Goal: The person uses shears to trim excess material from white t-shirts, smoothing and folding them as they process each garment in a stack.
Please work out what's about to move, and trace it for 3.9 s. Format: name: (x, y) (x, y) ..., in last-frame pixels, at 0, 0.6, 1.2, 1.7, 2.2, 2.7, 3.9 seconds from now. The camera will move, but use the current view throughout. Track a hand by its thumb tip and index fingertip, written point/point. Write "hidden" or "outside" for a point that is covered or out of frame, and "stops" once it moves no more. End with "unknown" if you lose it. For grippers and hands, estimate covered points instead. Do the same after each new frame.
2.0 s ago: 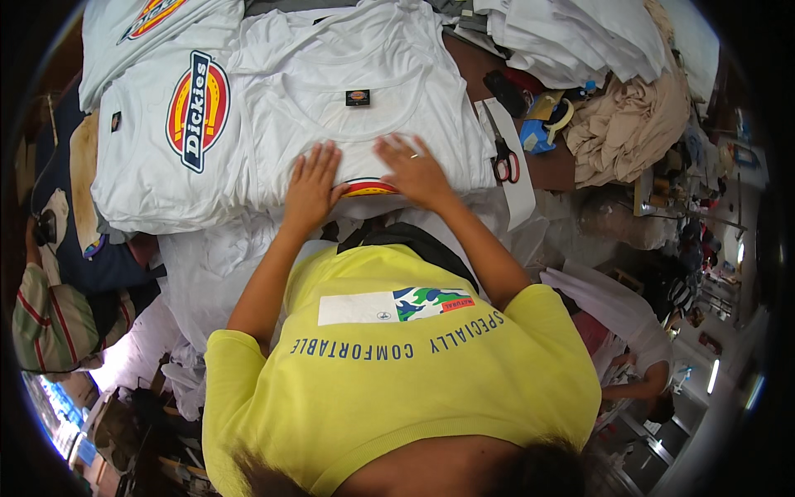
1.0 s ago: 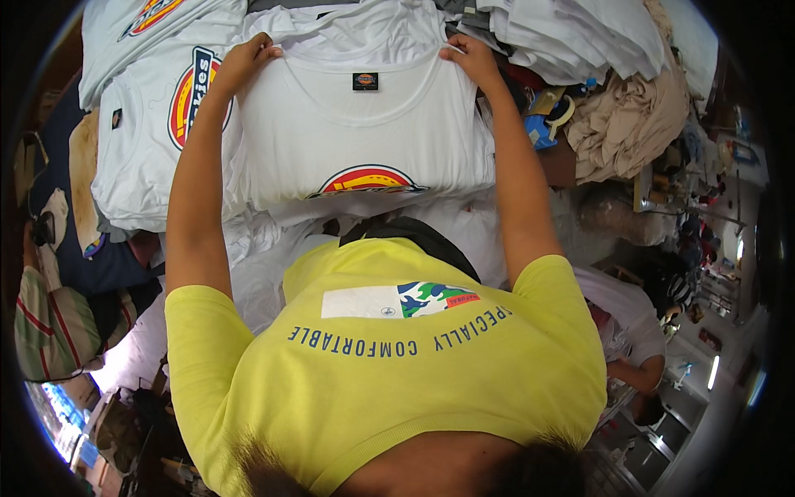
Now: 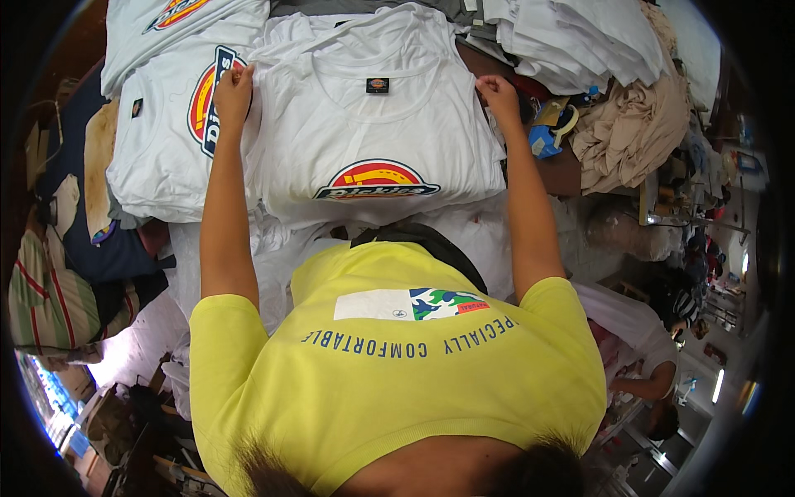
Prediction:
white Dickies sleeveless shirt: (375, 143) (377, 138) (372, 135) (375, 192) (378, 204) (388, 205) (432, 1)
left hand: (256, 65)/(249, 70) (276, 71)/(286, 84) (230, 59)/(279, 59) (262, 222)/(271, 214) (264, 235)/(275, 225) (252, 237)/(259, 232) (44, 166)/(40, 160)
right hand: (475, 83)/(480, 81) (480, 71)/(461, 79) (496, 59)/(452, 65) (496, 191)/(486, 176) (497, 213)/(490, 196) (507, 225)/(500, 215) unknown

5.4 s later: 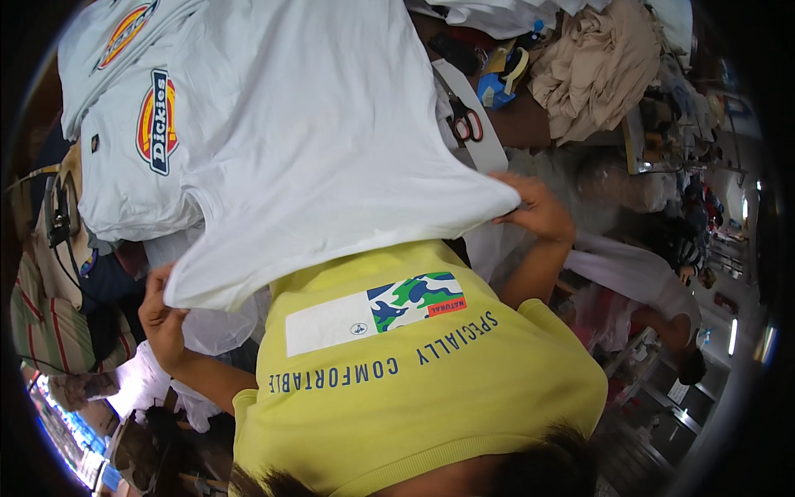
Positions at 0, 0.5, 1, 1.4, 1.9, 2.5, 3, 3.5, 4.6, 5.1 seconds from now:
white Dickies sleeveless shirt: (335, 155) (341, 227) (292, 93) (286, 109) (223, 92) hidden (56, 133) stops
inside-out white t-shirt: (296, 108) (296, 108) (296, 108) (296, 108) (296, 108) (296, 108) (296, 108) (298, 104) (249, 98) (268, 91)
left hand: (189, 311)/(187, 288) (166, 474)/(178, 484) (159, 152)/(185, 141) (153, 187)/(139, 164) unknown
right hand: (496, 224)/(485, 200) (631, 321)/(620, 320) (436, 53)/(399, 69) (438, 64)/(438, 73) outside unknown

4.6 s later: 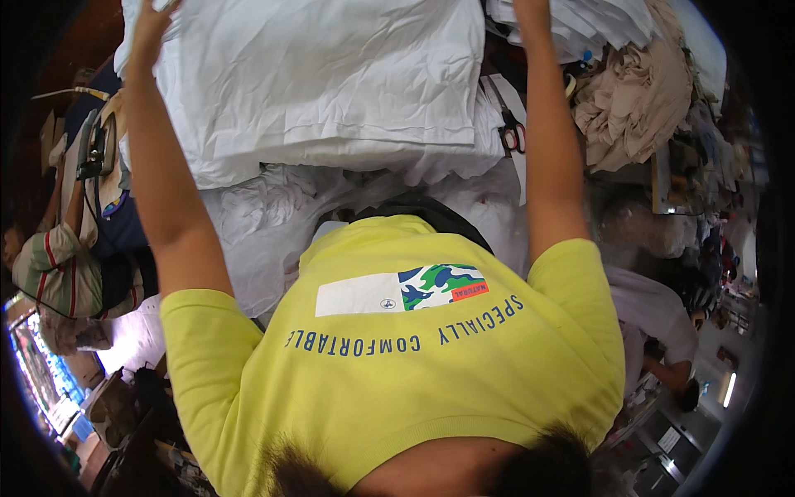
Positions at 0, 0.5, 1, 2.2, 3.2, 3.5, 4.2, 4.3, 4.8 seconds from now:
inside-out white t-shirt: (329, 68) (345, 68) (355, 64) (348, 56) (346, 47) (345, 44) stops
red and black shears: (508, 122) (508, 122) (508, 122) (511, 122) (410, 130) (419, 134) (413, 128) stops
left hand: outside (248, 137)/(254, 146) (234, 122)/(234, 141) (363, 120)/(360, 123) (379, 126)/(362, 101) (376, 119)/(361, 99) (372, 112)/(352, 89) (373, 113)/(352, 88) (364, 106)/(350, 88)
right hand: outside (468, 152)/(475, 132) (472, 151)/(477, 147) (514, 143)/(522, 119) (420, 168)/(422, 131) (426, 169)/(428, 136) (417, 162)/(426, 130) stops

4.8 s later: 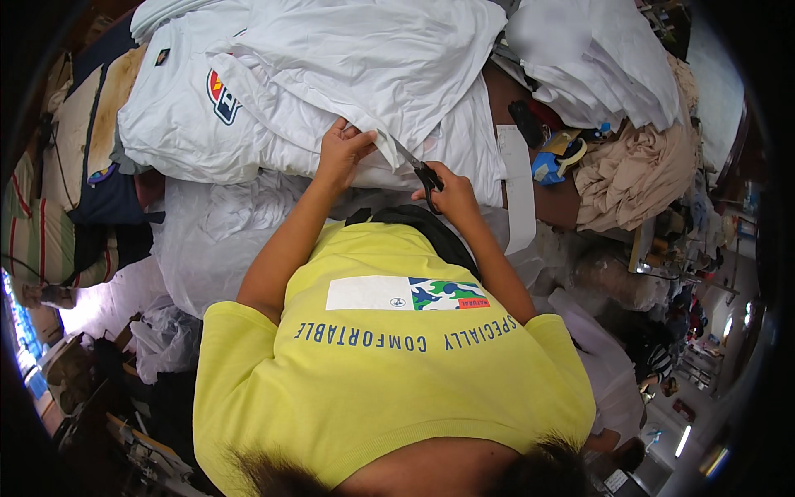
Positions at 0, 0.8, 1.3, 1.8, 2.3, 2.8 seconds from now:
inside-out white t-shirt: (370, 62) (366, 61) (364, 58) (361, 57) (359, 52) (355, 47)
red and black shears: (417, 165) (398, 147) (392, 139) (386, 132) (383, 126) (378, 118)
left hand: (374, 135)/(362, 112) (368, 133)/(357, 106) (362, 125)/(349, 96) (357, 119)/(342, 89) (348, 109)/(335, 84) (342, 106)/(327, 76)
right hand: (409, 199)/(427, 167) (398, 183)/(414, 152) (391, 176)/(409, 143) (384, 172)/(405, 137) (381, 164)/(399, 130) (380, 153)/(395, 123)

